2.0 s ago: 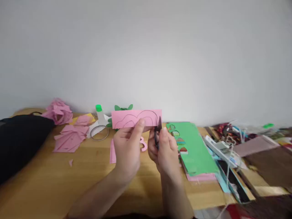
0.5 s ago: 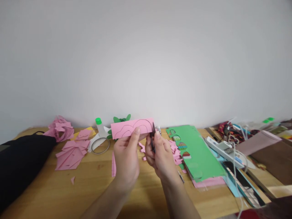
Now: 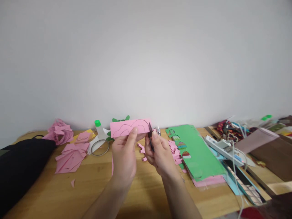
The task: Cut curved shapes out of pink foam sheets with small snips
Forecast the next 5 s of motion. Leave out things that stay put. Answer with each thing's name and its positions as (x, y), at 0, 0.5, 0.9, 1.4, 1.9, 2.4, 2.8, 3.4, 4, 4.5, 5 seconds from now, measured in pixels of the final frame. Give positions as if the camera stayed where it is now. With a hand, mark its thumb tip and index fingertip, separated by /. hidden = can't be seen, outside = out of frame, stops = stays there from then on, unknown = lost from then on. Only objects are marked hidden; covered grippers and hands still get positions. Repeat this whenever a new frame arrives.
left hand: (140, 128)/(141, 133) (137, 126)/(138, 134) (137, 126)/(137, 134) (136, 125)/(140, 131) (141, 127)/(140, 131) (141, 127)/(139, 133) (140, 128)/(141, 134) (141, 130)/(141, 141) (144, 132)/(142, 140) (144, 133)/(142, 143) (143, 132)/(138, 144)
right hand: (153, 129)/(149, 145) (150, 129)/(149, 144) (150, 128)/(148, 143) (152, 128)/(149, 144) (152, 129)/(149, 146) (152, 131)/(150, 147) (152, 131)/(150, 148) (151, 133)/(151, 149) (152, 134)/(151, 150) (152, 134)/(153, 152) (153, 135)/(153, 152)

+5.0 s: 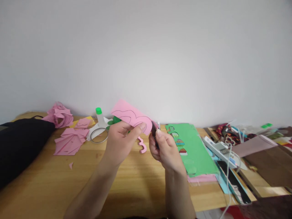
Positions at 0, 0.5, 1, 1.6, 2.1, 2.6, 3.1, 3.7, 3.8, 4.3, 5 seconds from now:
pink foam strip with drawn curves: (133, 117) (132, 117) (134, 117) (137, 117) (138, 118) (139, 119) (138, 119) (140, 120) (140, 121) (140, 121) (140, 123)
left hand: (146, 125)/(141, 137) (144, 127)/(139, 139) (142, 127)/(139, 138) (144, 126)/(137, 137) (144, 128)/(139, 138) (146, 129)/(143, 137) (141, 122)/(136, 134) (140, 124)/(133, 139) (140, 124)/(132, 139) (140, 122)/(130, 139) (136, 121)/(124, 138)
right hand: (156, 129)/(154, 146) (155, 129)/(154, 147) (154, 129)/(153, 146) (155, 129)/(154, 146) (154, 129)/(154, 146) (155, 129)/(155, 146) (154, 131)/(155, 148) (154, 131)/(155, 148) (154, 132)/(155, 148) (153, 133)/(156, 150) (151, 137)/(156, 153)

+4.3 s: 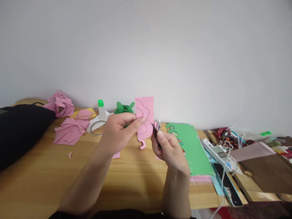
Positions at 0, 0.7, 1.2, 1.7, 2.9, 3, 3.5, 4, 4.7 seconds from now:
pink foam strip with drawn curves: (145, 117) (144, 119) (146, 120) (146, 121) (146, 125) (145, 125) (146, 128) (145, 130) (144, 130)
small black snips: (155, 133) (154, 134) (154, 134) (153, 134) (153, 136) (153, 137) (154, 139) (152, 140) (152, 141)
left hand: (145, 118)/(133, 134) (141, 117)/(127, 133) (142, 119)/(130, 134) (143, 118)/(130, 133) (146, 121)/(134, 137) (146, 121)/(134, 138) (148, 124)/(133, 141) (144, 126)/(124, 137) (143, 128)/(122, 136)
right hand: (157, 130)/(157, 148) (154, 134)/(157, 151) (155, 132)/(157, 150) (155, 132)/(157, 150) (154, 135)/(159, 153) (154, 135)/(158, 152) (155, 137)/(159, 156) (153, 138)/(160, 157) (153, 139)/(159, 157)

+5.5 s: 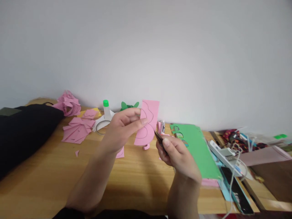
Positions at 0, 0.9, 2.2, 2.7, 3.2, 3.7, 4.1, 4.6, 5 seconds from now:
pink foam strip with drawn curves: (148, 122) (159, 124) (161, 129) (161, 130) (162, 130) (163, 134) (162, 134) (162, 134) (158, 134)
small black snips: (159, 139) (165, 139) (166, 142) (167, 143) (167, 145) (167, 139) (167, 139) (164, 131) (163, 131)
left hand: (148, 120)/(148, 122) (157, 124)/(156, 130) (158, 130)/(158, 137) (158, 131)/(158, 139) (158, 129)/(157, 138) (158, 134)/(156, 141) (159, 134)/(157, 142) (160, 133)/(156, 140) (158, 128)/(160, 134)
right hand: (162, 139)/(165, 157) (163, 130)/(161, 144) (164, 134)/(166, 150) (165, 135)/(165, 150) (163, 135)/(164, 151) (161, 142)/(168, 153) (161, 143)/(170, 154) (162, 142)/(170, 155) (164, 132)/(165, 150)

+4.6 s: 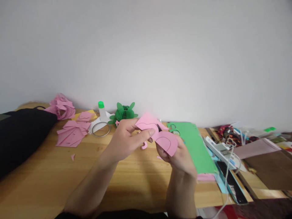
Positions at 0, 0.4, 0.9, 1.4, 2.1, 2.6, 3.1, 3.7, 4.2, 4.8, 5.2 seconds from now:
pink foam strip with drawn curves: (156, 133) (154, 133) (152, 125) (159, 126) (165, 125) (171, 124) (168, 129) (159, 131) (156, 131) (156, 133) (156, 134)
small black snips: (160, 130) (158, 130) (158, 124) (165, 126) (170, 124) (176, 122) (173, 126) (162, 126) (160, 126) (160, 129) (160, 130)
left hand: (154, 131)/(151, 139) (153, 127)/(156, 133) (146, 118)/(143, 121) (155, 122)/(155, 128) (129, 114)/(136, 123) unknown
right hand: (157, 140)/(166, 153) (159, 131)/(161, 148) (159, 126)/(159, 143) (169, 128)/(166, 144) (167, 129)/(171, 146) (171, 130)/(176, 143) (171, 131)/(174, 151) (158, 133)/(164, 148) (159, 128)/(159, 144) (164, 129)/(161, 146) (163, 129)/(161, 146)

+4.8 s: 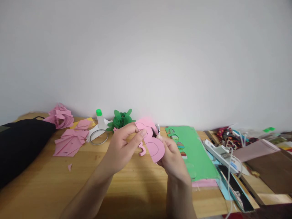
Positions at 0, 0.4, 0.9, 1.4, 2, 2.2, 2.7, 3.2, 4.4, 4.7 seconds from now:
pink foam strip with drawn curves: (151, 139) (150, 140) (148, 140) (148, 140) (147, 139) (144, 138) (145, 140) (145, 140) (145, 143) (145, 145)
small black snips: (154, 134) (154, 135) (155, 137) (155, 139) (154, 138) (154, 138) (155, 139) stops

